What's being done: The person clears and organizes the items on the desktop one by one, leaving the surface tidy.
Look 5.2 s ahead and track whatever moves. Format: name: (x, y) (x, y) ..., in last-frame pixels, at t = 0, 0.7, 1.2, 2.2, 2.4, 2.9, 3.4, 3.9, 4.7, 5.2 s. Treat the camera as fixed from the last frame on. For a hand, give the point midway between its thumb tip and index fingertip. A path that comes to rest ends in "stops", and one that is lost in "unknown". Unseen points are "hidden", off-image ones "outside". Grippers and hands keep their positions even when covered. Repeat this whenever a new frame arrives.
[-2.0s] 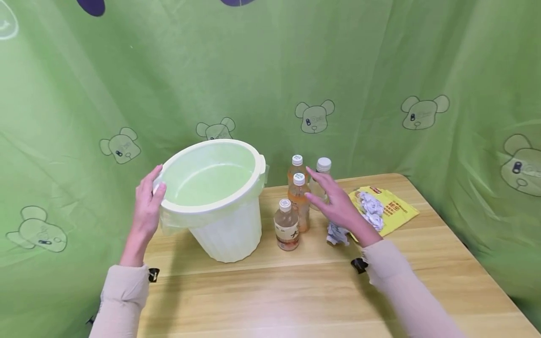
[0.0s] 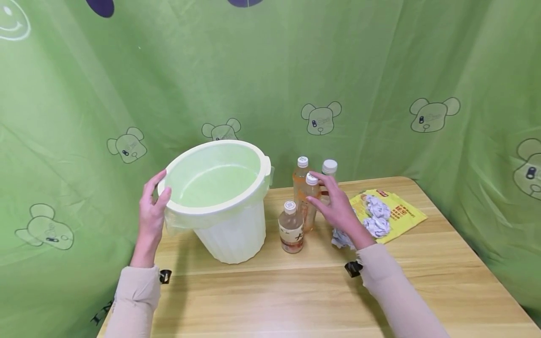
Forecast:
orange-label plastic bottle: (309, 204) (318, 189) (326, 172) (332, 145) (325, 140) (305, 138) (284, 141) (261, 153) (243, 170) (204, 205)
right hand: (322, 185) (342, 169) (362, 153) (386, 125) (380, 122) (360, 120) (335, 122) (306, 133) (278, 143) (276, 146)

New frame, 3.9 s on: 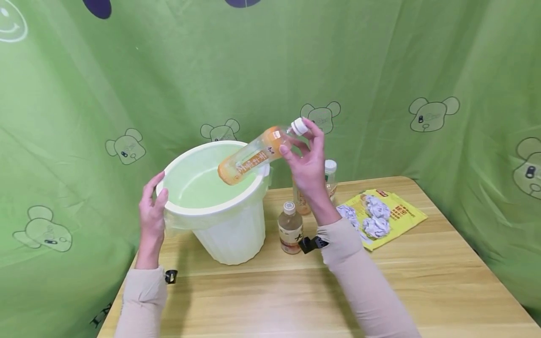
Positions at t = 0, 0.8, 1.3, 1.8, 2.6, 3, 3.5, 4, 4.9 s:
orange-label plastic bottle: (259, 154) (241, 171) (200, 207) stops
right hand: (305, 134) (277, 144) (274, 146) (277, 148) (309, 168) (308, 196) (303, 214) (302, 219) (309, 211)

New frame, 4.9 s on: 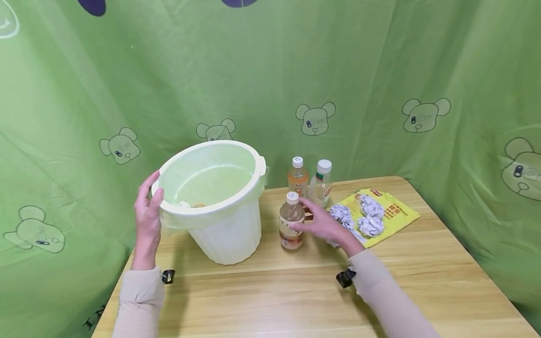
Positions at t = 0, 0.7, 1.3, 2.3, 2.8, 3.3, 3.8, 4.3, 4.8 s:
cream-label plastic bottle: (292, 223) (301, 194) (315, 165) (316, 144) (302, 140) (275, 145) (259, 150) (247, 156) (242, 161)
right hand: (305, 211) (316, 185) (335, 157) (339, 136) (325, 131) (298, 139) (282, 142) (268, 147) (261, 153)

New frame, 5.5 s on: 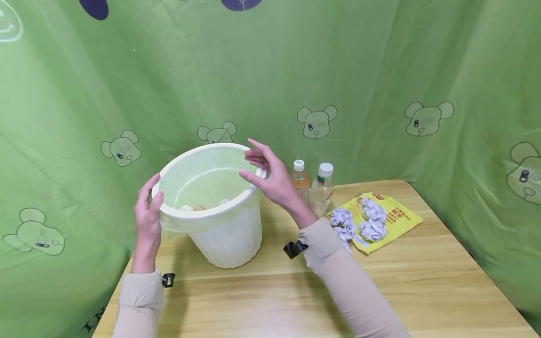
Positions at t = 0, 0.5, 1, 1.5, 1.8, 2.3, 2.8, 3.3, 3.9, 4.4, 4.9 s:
clear bottle with green neck band: (321, 191) (321, 191) (321, 191) (321, 191) (321, 191) (321, 191) (321, 191) (321, 191) (317, 192) (321, 188) (327, 179)
right hand: (259, 156) (259, 158) (283, 152) (316, 143) (336, 142) (345, 155) (343, 169) (337, 182) (338, 186) (342, 180) (347, 172)

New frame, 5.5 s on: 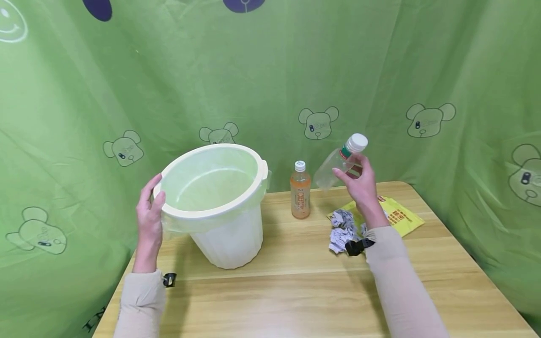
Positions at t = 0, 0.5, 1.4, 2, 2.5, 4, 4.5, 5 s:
clear bottle with green neck band: (338, 164) (341, 158) (339, 151) (333, 146) (326, 141) (257, 151) (248, 159) (246, 163)
right hand: (355, 161) (357, 155) (355, 147) (350, 144) (344, 140) (278, 150) (267, 161) (264, 165)

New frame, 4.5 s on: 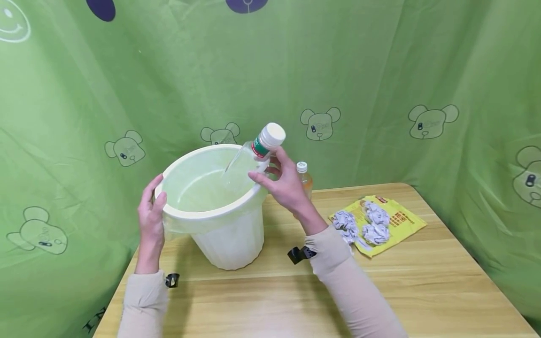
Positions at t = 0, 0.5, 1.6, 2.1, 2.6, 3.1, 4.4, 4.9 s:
right hand: (269, 162) (266, 165) (274, 159) (305, 149) (318, 161) (316, 173) (317, 176) (317, 171)

